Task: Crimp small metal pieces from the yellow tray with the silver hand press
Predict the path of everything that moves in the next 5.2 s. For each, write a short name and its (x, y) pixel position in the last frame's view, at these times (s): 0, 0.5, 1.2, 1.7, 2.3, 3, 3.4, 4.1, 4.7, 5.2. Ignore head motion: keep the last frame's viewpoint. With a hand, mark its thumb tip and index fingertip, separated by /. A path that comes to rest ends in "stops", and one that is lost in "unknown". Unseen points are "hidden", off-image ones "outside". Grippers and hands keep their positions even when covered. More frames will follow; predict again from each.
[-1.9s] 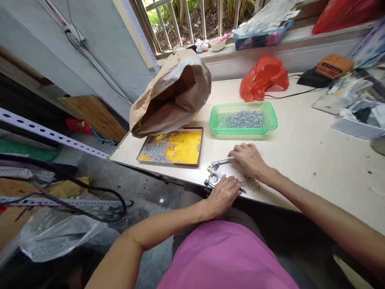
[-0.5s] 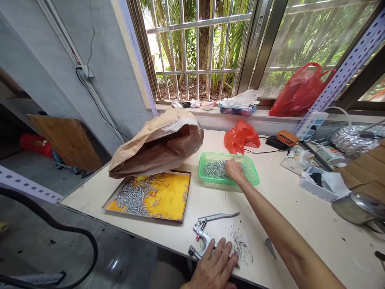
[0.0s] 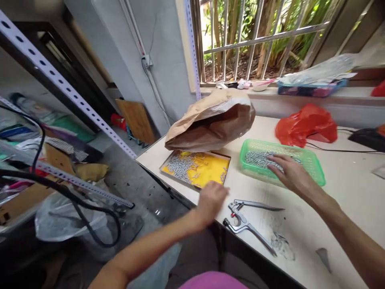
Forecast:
silver hand press: (242, 220) (244, 219) (248, 217) (250, 217) (262, 217) (268, 221) (244, 217) (243, 220) (243, 220) (248, 218)
left hand: (227, 194)/(228, 192) (200, 173)/(199, 174) (241, 217)/(231, 222) (242, 221)/(232, 223) (258, 229)/(263, 211) (265, 227)/(262, 217) (280, 264)/(282, 248) (202, 178)/(201, 179) (194, 171)/(195, 172) (237, 215)/(234, 216)
right hand: (268, 164)/(265, 157) (263, 243)/(258, 236) (272, 231)/(269, 234) (265, 236)/(265, 198) (267, 230)/(271, 217) (273, 227)/(270, 222) (276, 205)/(277, 205) (236, 200)/(232, 199) (261, 222)/(255, 217) (265, 235)/(262, 235)

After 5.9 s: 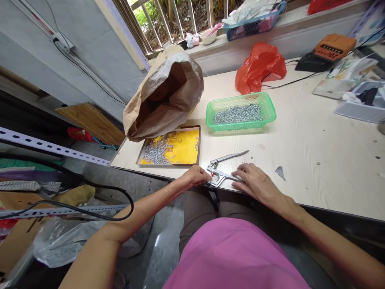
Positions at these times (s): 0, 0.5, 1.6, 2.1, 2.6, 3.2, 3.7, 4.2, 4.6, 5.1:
silver hand press: (221, 174) (220, 174) (236, 169) (210, 179) (199, 186) (199, 186) (215, 175) (223, 170) stops
left hand: (215, 179)/(208, 182) (215, 177)/(207, 181) (236, 173)/(233, 168) (247, 191)/(248, 185) (242, 192)/(247, 186) (173, 161)/(173, 162) (179, 156)/(181, 157) (219, 175)/(215, 181) (221, 180)/(214, 184) (222, 180)/(214, 184)
right hand: (235, 181)/(235, 175) (236, 178)/(234, 159) (239, 169)/(243, 170) (240, 155)/(243, 155) (207, 178)/(210, 182) (231, 135)/(230, 128) (234, 179)/(233, 180) (243, 170)/(241, 173) (240, 171)/(241, 174) (241, 175)/(231, 149)

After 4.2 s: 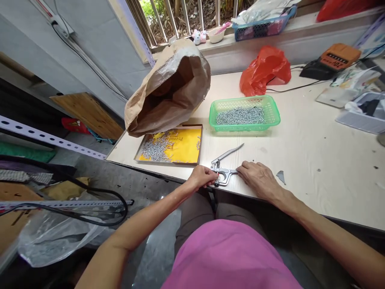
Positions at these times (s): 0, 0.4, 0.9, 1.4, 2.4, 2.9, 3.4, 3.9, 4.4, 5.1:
silver hand press: (226, 171) (227, 172) (227, 172) (227, 170) (238, 166) (221, 173) (221, 177) (221, 177) (223, 174) (223, 174)
left hand: (220, 175)/(215, 181) (222, 181)/(214, 184) (223, 181)/(215, 184) (224, 175)/(219, 175) (239, 174)/(238, 166) (249, 189)/(251, 182) (176, 159)/(177, 160) (179, 155)/(180, 157) (218, 176)/(209, 181) (219, 179)/(210, 183)
right hand: (244, 172)/(242, 175) (242, 173)/(242, 176) (241, 177)/(232, 150) (240, 172)/(239, 160) (243, 175)/(243, 163) (227, 162)/(223, 160) (206, 173)/(207, 175) (232, 136)/(229, 131) (239, 179)/(239, 181) (238, 183)/(234, 154)

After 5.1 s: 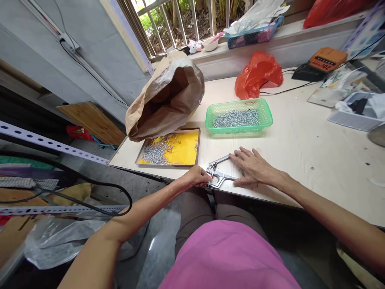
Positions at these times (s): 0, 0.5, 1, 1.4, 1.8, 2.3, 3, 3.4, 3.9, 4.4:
silver hand press: (220, 175) (221, 174) (233, 171) (233, 173) (216, 173) (215, 178) stops
left hand: (216, 180)/(208, 184) (215, 172)/(212, 172) (234, 180)/(232, 169) (234, 178)/(231, 175) (235, 183)/(241, 180) (250, 211)/(248, 197) (172, 151)/(173, 152) (176, 153)/(178, 151) (178, 155)/(178, 153) (175, 156)/(173, 155)
right hand: (235, 183)/(231, 156) (235, 177)/(229, 162) (237, 179)/(237, 169) (234, 177)/(240, 179) (240, 157)/(239, 158) (207, 179)/(210, 182) (233, 138)/(235, 133) (215, 151)/(216, 152) (174, 151)/(179, 152) (185, 153)/(183, 154)

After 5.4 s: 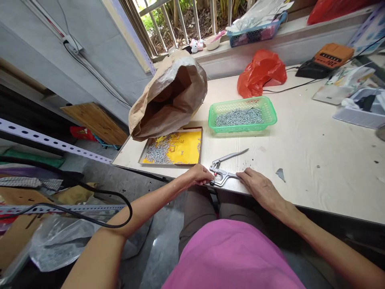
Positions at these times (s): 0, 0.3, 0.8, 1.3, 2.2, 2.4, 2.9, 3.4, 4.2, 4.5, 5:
silver hand press: (223, 173) (223, 174) (223, 173) (237, 169) (220, 173) (220, 173) (212, 179) (212, 179) (212, 179) (212, 179) (222, 174)
small metal piece: hidden hidden hidden hidden hidden hidden hidden hidden (183, 153) (203, 170) (215, 177)
left hand: (217, 179)/(212, 182) (218, 181)/(213, 182) (217, 179)/(211, 184) (236, 179)/(237, 161) (249, 190)/(251, 179) (253, 191)/(252, 178) (209, 175)/(211, 176) (183, 155)/(184, 156) (185, 153)/(185, 153) (203, 169)/(203, 171) (219, 178)/(213, 181)
right hand: (243, 180)/(237, 178) (239, 182)/(235, 157) (238, 179)/(238, 163) (244, 179)/(244, 164) (245, 153)/(246, 154) (229, 158)/(226, 156) (209, 162)/(209, 163) (215, 134)/(214, 135) (188, 150)/(188, 151) (215, 159)/(212, 156) (239, 178)/(235, 176)

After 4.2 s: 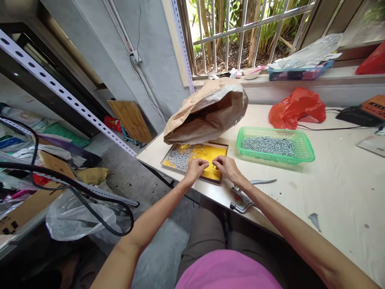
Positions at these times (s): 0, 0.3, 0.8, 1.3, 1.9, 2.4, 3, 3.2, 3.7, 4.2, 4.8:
silver hand press: (245, 199) (245, 199) (251, 197) (251, 197) (251, 196) (266, 197) (260, 196) (242, 195) (241, 196) (241, 196) (247, 194)
small metal piece: (208, 164) (226, 187) (236, 198) (238, 198) hidden hidden hidden hidden hidden hidden hidden
left hand: (210, 164)/(210, 165) (227, 186)/(226, 188) (242, 200)/(234, 201) (245, 205)/(235, 203) (243, 194)/(235, 197) (264, 209)/(264, 190) (265, 209)/(266, 199) (266, 217)/(271, 214) (249, 216)/(253, 214) (219, 169)/(218, 174) (239, 192)/(234, 196)
right hand: (214, 162)/(213, 164) (243, 179)/(238, 176) (264, 207)/(259, 204) (261, 208)/(261, 185) (262, 207)/(263, 193) (268, 209)/(272, 198) (269, 204)/(272, 199) (276, 184)/(278, 188) (231, 196)/(233, 198) (261, 145)/(256, 144) (265, 202)/(265, 205)

